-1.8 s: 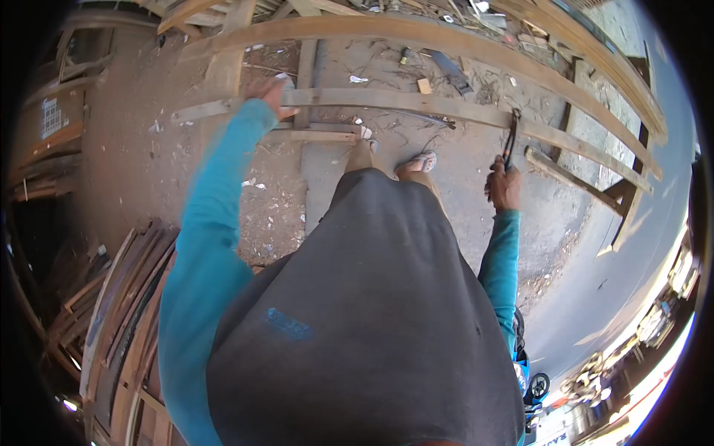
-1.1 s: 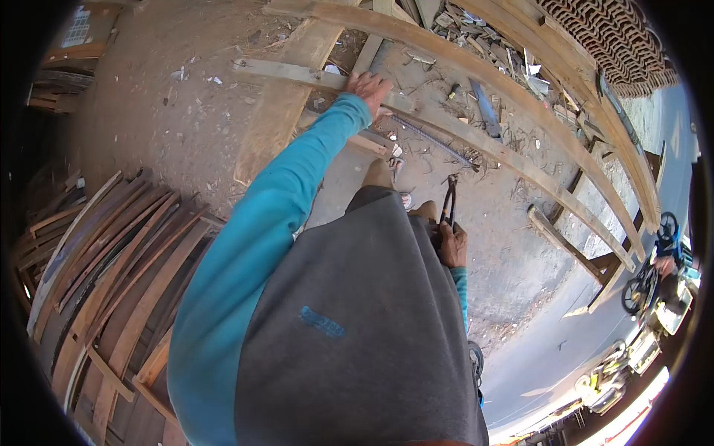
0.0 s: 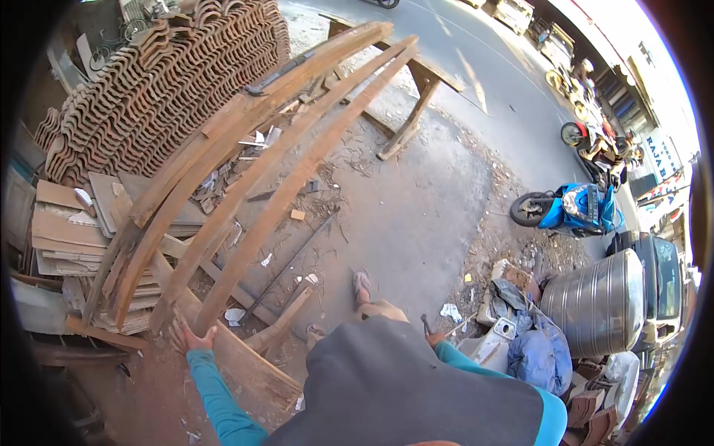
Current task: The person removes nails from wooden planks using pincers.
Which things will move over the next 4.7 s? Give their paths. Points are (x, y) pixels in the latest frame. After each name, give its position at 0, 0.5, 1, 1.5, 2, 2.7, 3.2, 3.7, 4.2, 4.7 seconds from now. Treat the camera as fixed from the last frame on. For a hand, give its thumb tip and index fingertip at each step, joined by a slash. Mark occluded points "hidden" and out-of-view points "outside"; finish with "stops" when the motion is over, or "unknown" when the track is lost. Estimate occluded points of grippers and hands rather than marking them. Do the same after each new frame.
black metal pincers: (427, 328) (417, 332) (414, 342) (385, 354) (375, 372) (285, 365) (249, 361) (246, 356) (247, 350) (240, 354)
long narrow wooden plank: (299, 176) (301, 171) (295, 175) (277, 201) (288, 189) (250, 262) (248, 274) (248, 270) (267, 234) (262, 239)
left hand: (215, 329)/(180, 314) (205, 343)/(184, 332) (203, 343)/(183, 331) (195, 343)/(182, 335) (197, 349)/(190, 337) (212, 361)/(196, 352) (213, 369)/(200, 356) (210, 369)/(199, 355) (215, 369)/(197, 351) (218, 369)/(200, 346)
right hand: (425, 333)/(429, 334) (417, 343)/(424, 349) (411, 356)/(419, 357) (381, 365)/(388, 366) (372, 383)/(379, 384) (295, 384)/(294, 372) (257, 371)/(256, 363) (257, 363)/(253, 356) (257, 370)/(257, 369) (245, 374)/(248, 379)

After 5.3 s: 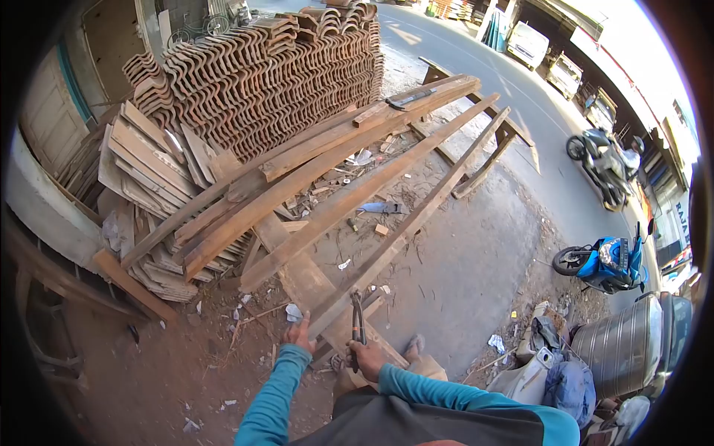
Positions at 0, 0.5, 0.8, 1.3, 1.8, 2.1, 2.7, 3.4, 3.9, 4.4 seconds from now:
black metal pincers: (357, 323) (370, 323) (370, 323) (366, 323) (350, 324) (348, 327) (378, 320) (351, 319) (353, 319) (373, 319)
long narrow wooden plank: (418, 219) (423, 217) (432, 207) (426, 214) (427, 213) (400, 243) (396, 243) (420, 212) (417, 219) (393, 245)
right hand: (349, 341)/(346, 346) (373, 339)/(370, 344) (371, 340)/(365, 346) (359, 344)/(358, 349) (331, 345)/(330, 351) (332, 344)/(328, 350) (383, 328)/(377, 334) (333, 339)/(331, 347) (349, 338)/(346, 348) (381, 329)/(374, 331)

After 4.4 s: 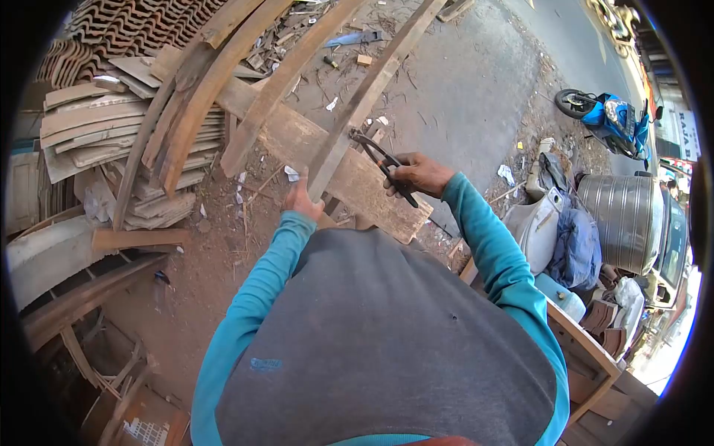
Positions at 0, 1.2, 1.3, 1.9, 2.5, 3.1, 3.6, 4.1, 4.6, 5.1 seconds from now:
black metal pincers: (380, 161) (352, 166) (349, 166) (363, 161) (374, 168) (347, 159) (364, 143) (374, 171) (385, 160) (377, 164)
long narrow wooden plank: (385, 69) (381, 60) (381, 57) (410, 22) (417, 22) (408, 28) (417, 28) (386, 67) (384, 75) (381, 76)
right hand: (393, 171)/(385, 175) (342, 187)/(343, 196) (339, 189)/(344, 193) (364, 175)/(364, 183) (373, 183)/(374, 187) (341, 183)/(345, 184) (361, 163)/(358, 163) (380, 185)/(375, 181) (398, 168)/(388, 169) (383, 177)/(380, 181)

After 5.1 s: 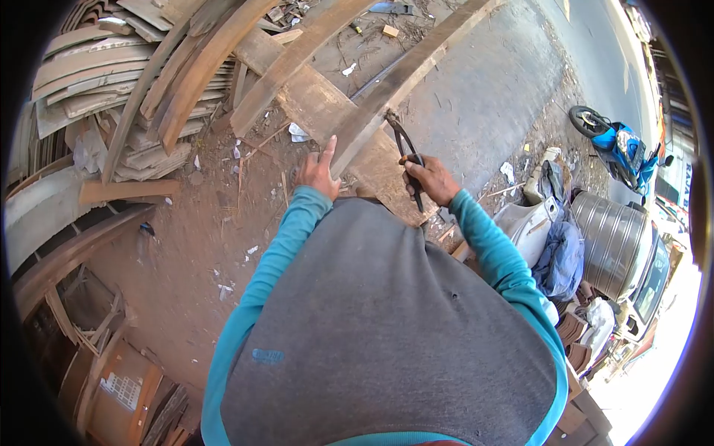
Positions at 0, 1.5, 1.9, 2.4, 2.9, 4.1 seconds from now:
black metal pincers: (405, 149) (364, 159) (353, 128) (369, 164) (367, 165) (356, 195)
long narrow wooden plank: (424, 58) (399, 56) (412, 32) (375, 7) stops
left hand: (337, 182)/(333, 136) (297, 149)/(301, 159) (290, 147)/(305, 159) (292, 189)/(310, 189) (369, 169)/(342, 169) (349, 180)/(326, 190)
right hand: (410, 165)/(403, 167) (349, 201)/(355, 199) (354, 158)/(361, 156) (403, 196)/(406, 178) (405, 206)/(407, 181) (525, 130)/(523, 127)

